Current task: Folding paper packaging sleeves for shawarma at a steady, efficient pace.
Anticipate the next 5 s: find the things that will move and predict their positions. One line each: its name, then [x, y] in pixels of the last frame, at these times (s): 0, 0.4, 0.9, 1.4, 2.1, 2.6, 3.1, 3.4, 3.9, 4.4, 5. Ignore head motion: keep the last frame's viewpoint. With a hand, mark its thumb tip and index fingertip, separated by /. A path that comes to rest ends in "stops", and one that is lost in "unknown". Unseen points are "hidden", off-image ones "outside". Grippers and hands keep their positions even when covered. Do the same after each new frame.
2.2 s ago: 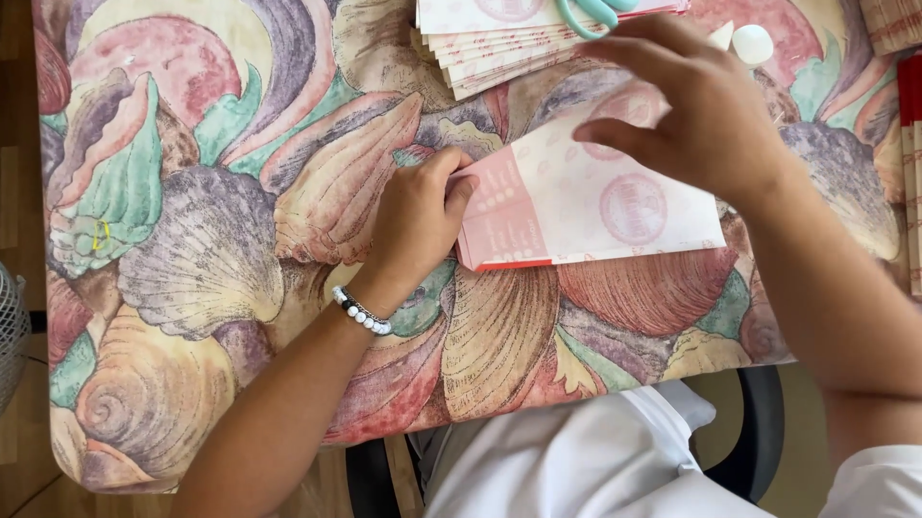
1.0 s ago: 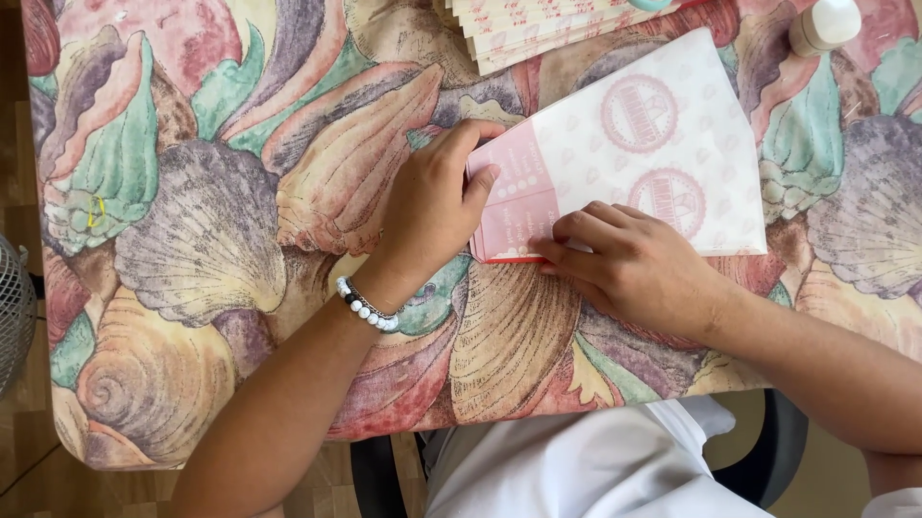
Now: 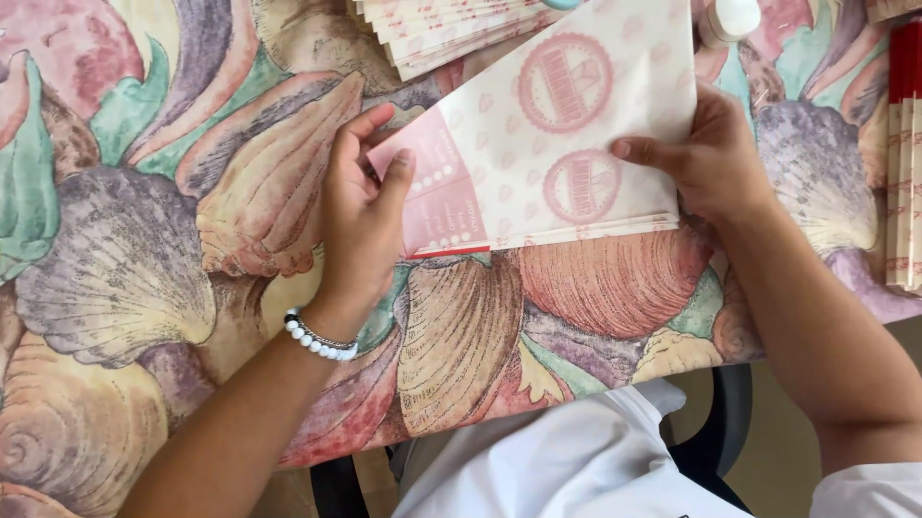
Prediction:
red and white paper shawarma sleeve: [555, 151] [561, 148] [558, 150] [561, 153] [556, 156] [562, 154] [591, 124] [590, 119] [573, 115] [561, 120] [553, 135]
left hand: [406, 149]/[389, 110] [405, 166]/[405, 117] [398, 167]/[412, 111] [419, 149]/[419, 122] [391, 167]/[404, 136] [440, 188]/[412, 124] [451, 179]/[397, 92] [425, 175]/[384, 89] [421, 166]/[399, 114] [419, 163]/[418, 137] [414, 169]/[419, 145]
right hand: [618, 153]/[625, 99] [630, 138]/[631, 93] [634, 140]/[637, 80] [639, 139]/[645, 74] [629, 140]/[632, 73] [634, 142]/[638, 71] [690, 126]/[707, 63] [680, 137]/[697, 67] [652, 134]/[671, 83] [634, 139]/[649, 78] [631, 140]/[640, 65]

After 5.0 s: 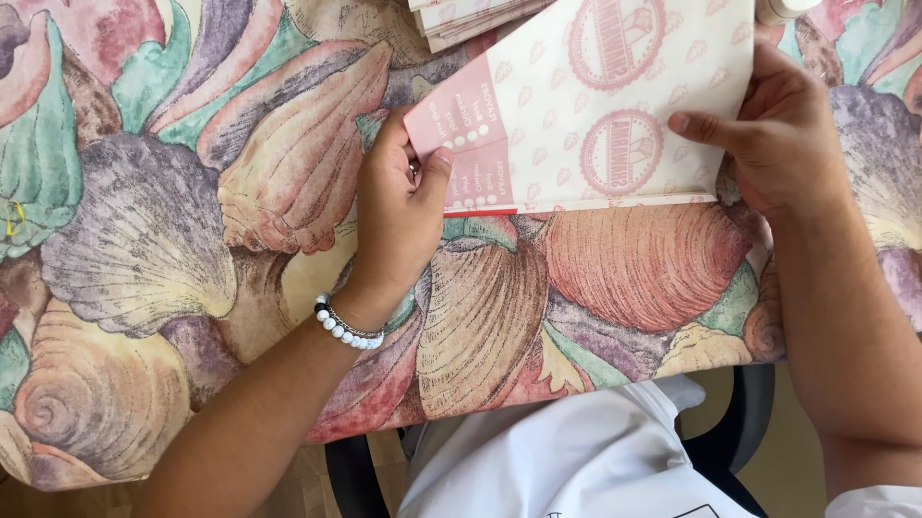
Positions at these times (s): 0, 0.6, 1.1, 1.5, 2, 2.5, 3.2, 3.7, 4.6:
red and white paper shawarma sleeve: [591, 118] [579, 137] [581, 149] [571, 151] [615, 186] [615, 184] [602, 182] [593, 184] [593, 186]
left hand: [441, 150]/[448, 125] [419, 142]/[441, 111] [415, 153]/[442, 126] [417, 152]/[445, 112] [455, 236]/[480, 216] [467, 247]/[485, 235] [469, 251]/[482, 245] [474, 252]/[483, 251] [470, 249]/[487, 240]
right hand: [673, 126]/[689, 44] [664, 139]/[690, 25] [511, 277]/[495, 249] [518, 280]/[478, 248] [516, 322]/[500, 283] [550, 254]/[534, 235] [525, 238]/[521, 239] [518, 241]/[520, 239] [576, 241]/[561, 232]

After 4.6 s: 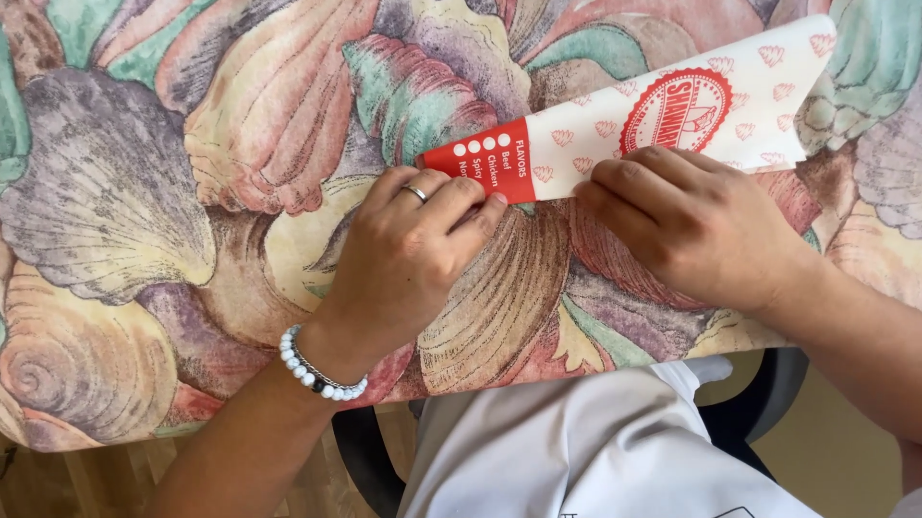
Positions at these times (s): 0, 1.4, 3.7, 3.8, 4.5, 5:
red and white paper shawarma sleeve: [634, 129] [611, 111] [576, 104] [608, 94] [608, 82] [612, 75]
left hand: [477, 208]/[498, 198] [477, 190]/[469, 176] [415, 149]/[418, 136] [415, 150]/[423, 150] [419, 158]/[421, 126] [405, 110]/[426, 112]
right hand: [606, 199]/[588, 188] [560, 170]/[582, 166] unknown

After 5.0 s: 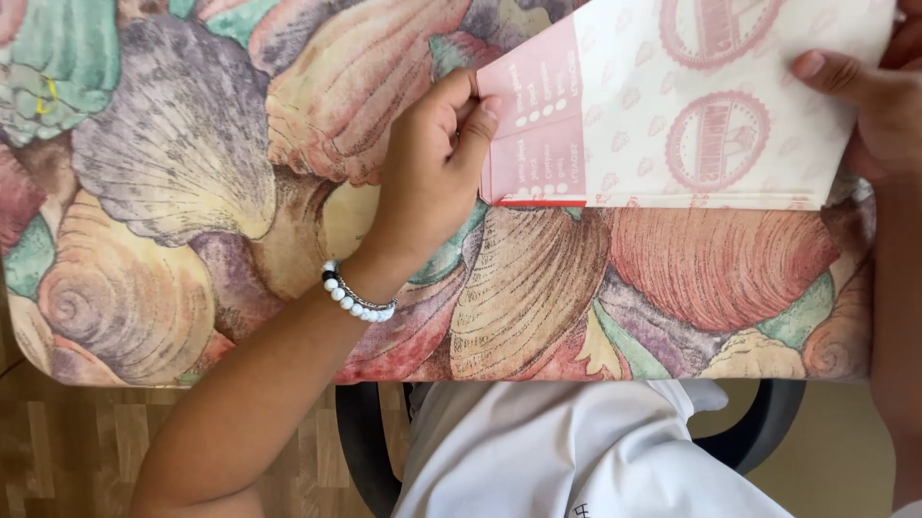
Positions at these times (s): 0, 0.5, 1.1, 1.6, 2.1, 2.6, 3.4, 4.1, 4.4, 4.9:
red and white paper shawarma sleeve: [677, 101] [738, 52] [695, 77] [686, 80] [677, 94] [676, 94] [695, 146] [688, 146] [682, 145] [690, 137]
left hand: [499, 99]/[513, 106] [541, 47]/outside [509, 37]/outside [507, 35]/[523, 2] [490, 54]/[514, 33] [482, 57]/[510, 42] [512, 193]/[527, 183] [511, 188]/[527, 180] [512, 183]/[507, 198] [522, 191]/[541, 183]
right hand: [800, 63]/outside [862, 41]/outside [803, 45]/outside [795, 58]/[828, 5] [779, 74]/[809, 57] [612, 216]/[600, 205] [569, 256]/[538, 215] [595, 199]/[573, 189] [638, 200]/[616, 186] [612, 192]/[594, 185]

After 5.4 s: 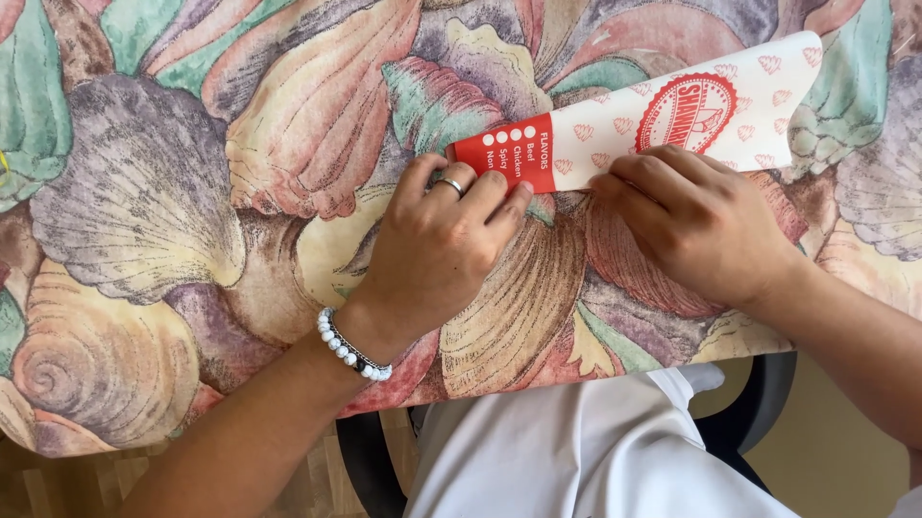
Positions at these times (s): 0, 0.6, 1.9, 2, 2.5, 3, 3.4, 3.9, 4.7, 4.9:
left hand: [509, 198]/[524, 183] [494, 196]/[516, 173] [483, 193]/[519, 173] [497, 197]/[517, 182] [495, 197]/[522, 181] [488, 197]/[517, 185] [488, 194]/[524, 178] [497, 195]/[518, 188] [499, 202]/[524, 187] [491, 199]/[550, 181]
right hand: [614, 189]/[602, 181] [668, 179]/[661, 184] [595, 187]/[591, 182] [594, 186]/[596, 181] [616, 187]/[614, 178] [698, 173]/[680, 174] [714, 176]/[694, 170] [737, 176]/[709, 168] [590, 123]/[567, 111] [747, 72]/[711, 81]

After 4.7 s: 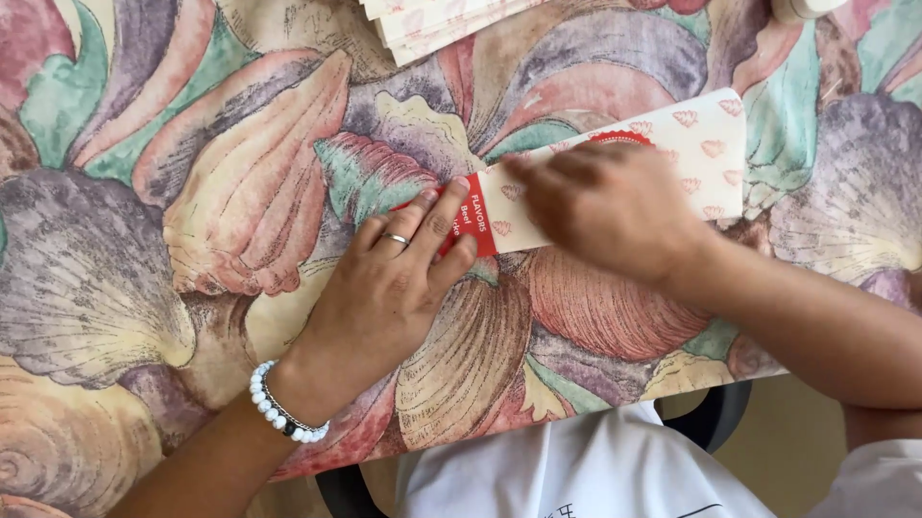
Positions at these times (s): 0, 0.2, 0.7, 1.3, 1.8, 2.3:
left hand: [438, 264]/[463, 246] [428, 263]/[485, 243] [429, 267]/[511, 247] [424, 270]/[456, 248] [436, 271]/[457, 248] [401, 272]/[468, 245]
right hand: [523, 181]/[502, 166] [677, 121]/[646, 126] [682, 228]/[665, 223] [661, 240]/[658, 232] [657, 238]/[637, 230] [602, 228]/[577, 173]

